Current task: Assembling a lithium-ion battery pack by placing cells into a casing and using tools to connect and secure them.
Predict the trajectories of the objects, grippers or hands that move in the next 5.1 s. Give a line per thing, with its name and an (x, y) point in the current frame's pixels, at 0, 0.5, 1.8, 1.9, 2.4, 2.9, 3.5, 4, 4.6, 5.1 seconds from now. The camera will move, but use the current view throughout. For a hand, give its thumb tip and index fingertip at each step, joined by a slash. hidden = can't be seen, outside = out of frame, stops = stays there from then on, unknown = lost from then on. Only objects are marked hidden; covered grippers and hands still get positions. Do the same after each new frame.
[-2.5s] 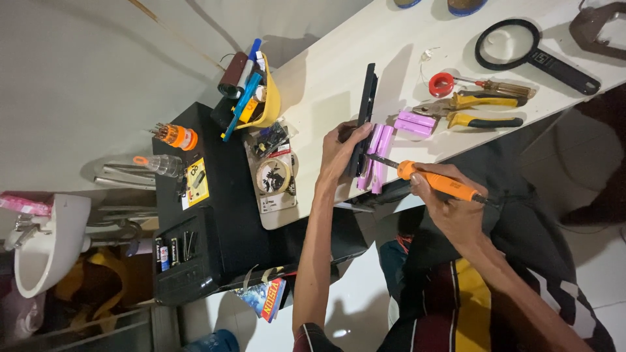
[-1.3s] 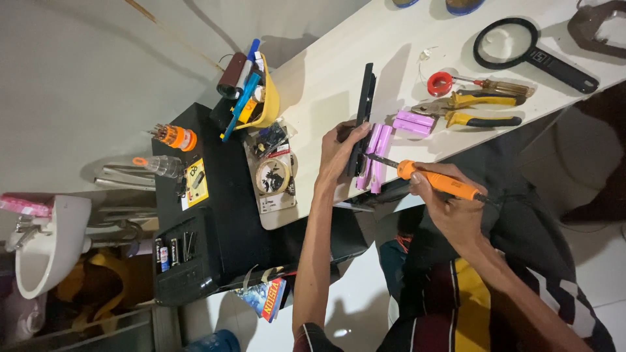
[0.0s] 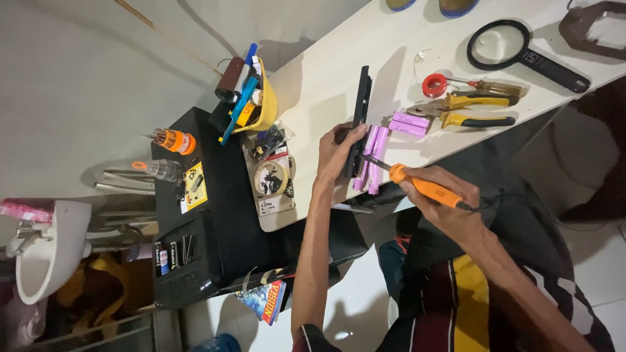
orange soldering iron: (421, 184) (426, 174) (424, 182) (424, 182) (425, 182) (424, 182) (422, 185) (423, 185) (423, 185) (426, 171)
right hand: (403, 184)/(406, 173) (404, 173)/(410, 163) (404, 179)/(409, 167) (404, 179)/(409, 167) (404, 177)/(411, 166) (402, 177)/(410, 167) (398, 182)/(407, 173) (403, 181)/(408, 172) (403, 180)/(408, 171) (395, 167)/(412, 160)

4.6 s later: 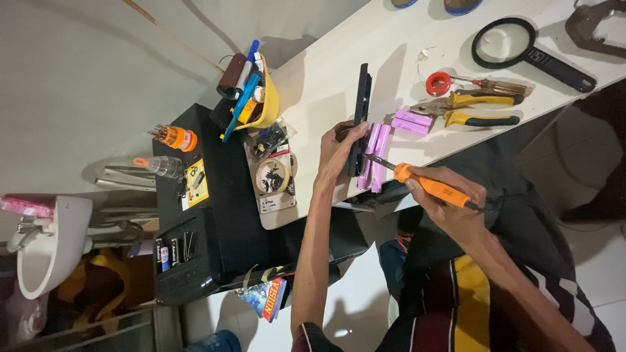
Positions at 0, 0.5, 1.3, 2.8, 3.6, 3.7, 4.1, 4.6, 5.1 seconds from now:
orange soldering iron: (426, 184) (430, 170) (435, 184) (427, 182) (596, 152) (604, 156) (607, 164) (623, 157) outside
black battery casing: (359, 119) (360, 119) (364, 121) (356, 117) (305, 133) (307, 140) (314, 144) (339, 141) (366, 145)
left hand: (373, 124)/(365, 126) (374, 123)/(364, 125) (381, 127)/(362, 123) (361, 119)/(362, 121) (298, 143)/(324, 119) (307, 154)/(323, 123) (330, 166)/(322, 135) (323, 148)/(359, 141) (351, 146)/(381, 131)
right hand: (406, 178)/(412, 169) (399, 165)/(416, 159) (412, 181)/(418, 169) (405, 176)/(410, 169) (608, 145)/(607, 144) (614, 148)/(615, 147) (606, 153)/(600, 157) outside outside

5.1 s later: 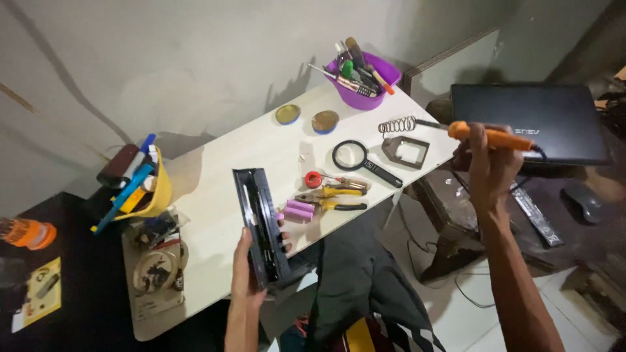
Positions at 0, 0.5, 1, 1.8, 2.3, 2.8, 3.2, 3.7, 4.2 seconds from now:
orange soldering iron: (479, 135) (436, 113) hidden hidden hidden hidden hidden hidden hidden
black battery casing: (261, 227) (252, 242) (312, 248) (364, 269) (365, 270) (363, 268) (364, 271) (358, 269) (358, 269)
left hand: (247, 228)/(273, 214) (241, 250)/(268, 234) (320, 265)/(318, 248) (372, 283)/(362, 262) (372, 281)/(365, 264) (372, 283)/(360, 262) (375, 283)/(361, 263) (369, 282)/(356, 263) (369, 286)/(351, 261)
right hand: (478, 125)/(475, 129) (428, 107)/(428, 111) (413, 169)/(410, 164) (385, 288)/(380, 281) (389, 292)/(385, 285) (381, 299)/(380, 293) (381, 299)/(384, 297) (388, 294)/(392, 290) (387, 295)/(389, 288)

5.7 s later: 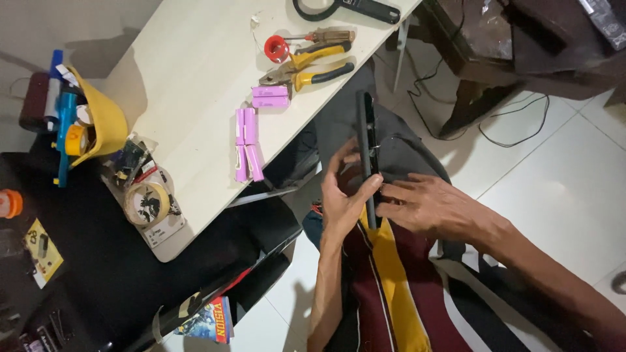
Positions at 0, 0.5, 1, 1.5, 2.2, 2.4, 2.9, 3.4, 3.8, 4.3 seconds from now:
black battery casing: (369, 159) (348, 152) (303, 140) (253, 139) (249, 149) (265, 152) (313, 168) (315, 168) (296, 165) (308, 121)
left hand: (381, 175)/(353, 140) (360, 163)/(338, 137) (317, 148)/(298, 127) (266, 146)/(249, 130) (256, 150)/(251, 134) (267, 160)/(269, 141) (303, 173)/(312, 149) (315, 174)/(311, 147) (274, 167)/(309, 158) (308, 148)/(322, 133)
right hand: (391, 205)/(388, 214) (389, 211)/(380, 208) (358, 188)/(342, 184) (313, 167)/(308, 164) (318, 147)/(315, 153) (319, 147)/(316, 146) (314, 156)/(313, 147) (319, 148)/(324, 143) (326, 143)/(322, 143) (355, 143)/(343, 121)

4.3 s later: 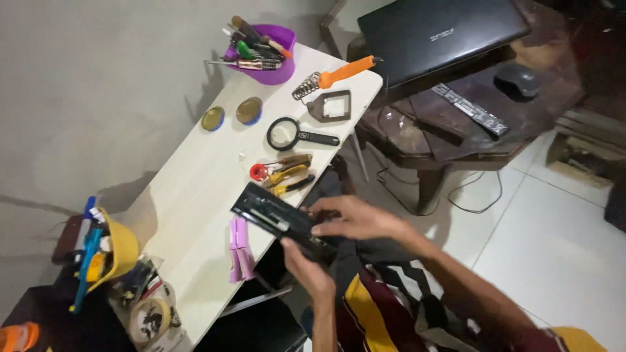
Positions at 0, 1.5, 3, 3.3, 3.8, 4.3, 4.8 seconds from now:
black battery casing: (282, 221) (464, 109) hidden hidden hidden hidden hidden
pink four-cell battery group: (240, 249) (240, 249) (197, 224) (186, 213) (178, 211) (174, 205) (183, 200)
pink two-cell battery pair: (256, 205) (256, 205) (256, 205) (256, 205) (248, 204) (260, 200) (268, 190)
yellow and black pliers: (286, 181) (286, 181) (264, 181) (254, 176) (255, 166) stops
left hand: (287, 242)/(298, 227) (339, 260)/(343, 249) (225, 236)/(208, 233) (212, 227)/(196, 225) (204, 229)/(189, 219) (207, 227)/(190, 214) (205, 220)/(211, 209)
right hand: (316, 231)/(308, 217) (428, 193)/(414, 192) (277, 193)/(268, 176) (263, 186)/(258, 177) (228, 200)/(215, 178) (232, 197)/(216, 184) (237, 185)/(230, 184)

